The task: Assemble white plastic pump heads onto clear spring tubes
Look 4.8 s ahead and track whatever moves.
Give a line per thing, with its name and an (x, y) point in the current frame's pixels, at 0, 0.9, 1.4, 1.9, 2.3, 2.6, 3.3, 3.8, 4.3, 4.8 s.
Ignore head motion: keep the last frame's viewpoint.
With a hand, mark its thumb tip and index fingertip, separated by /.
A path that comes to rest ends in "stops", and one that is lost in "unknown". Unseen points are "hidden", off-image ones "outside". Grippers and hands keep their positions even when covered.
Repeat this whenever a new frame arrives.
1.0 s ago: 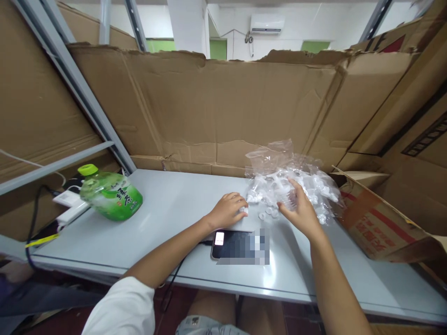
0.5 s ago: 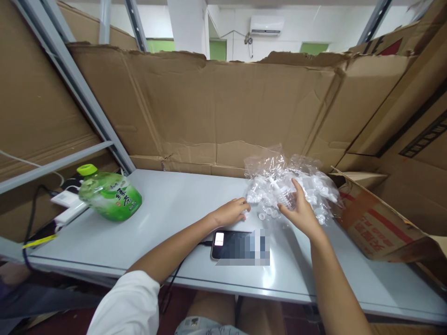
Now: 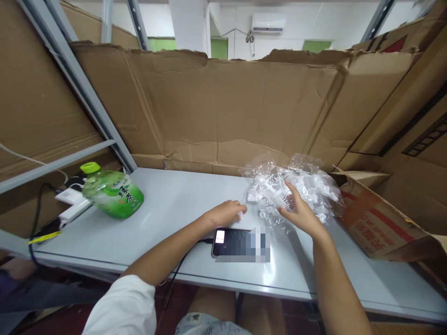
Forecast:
clear plastic bag of white pump parts: (270, 189) (261, 192) (259, 184) (270, 179) (282, 180) (281, 179) (270, 184) (273, 184) (321, 173) (348, 173)
small white plastic cap: (242, 215) (238, 171) (242, 172) hidden hidden hidden hidden hidden hidden hidden
left hand: (239, 218)/(245, 216) (239, 178)/(244, 169) (240, 173)/(248, 163) (257, 188)/(236, 144) (276, 196)/(268, 187) (271, 191)/(269, 186) (261, 206)/(260, 200) (257, 195)/(256, 200) (275, 217)/(277, 205) (276, 222)/(276, 214)
right hand: (281, 207)/(286, 182) (275, 214)/(270, 189) (276, 210)/(277, 185) (272, 206)/(277, 189) (269, 207)/(270, 188) (272, 201)/(280, 190) (275, 205)/(280, 191) (275, 202)/(281, 189) (301, 191)/(311, 182) (327, 188)/(333, 183)

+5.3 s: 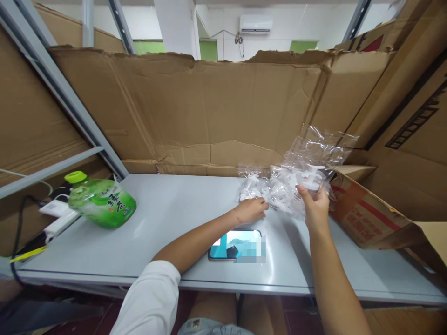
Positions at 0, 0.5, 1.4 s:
clear plastic bag of white pump parts: (316, 168) (318, 169) (259, 188)
left hand: (264, 214)/(265, 212) (259, 213)/(262, 212) (236, 178)/(247, 177)
right hand: (299, 186)/(306, 178) (301, 186)/(309, 178) (265, 211)/(268, 192)

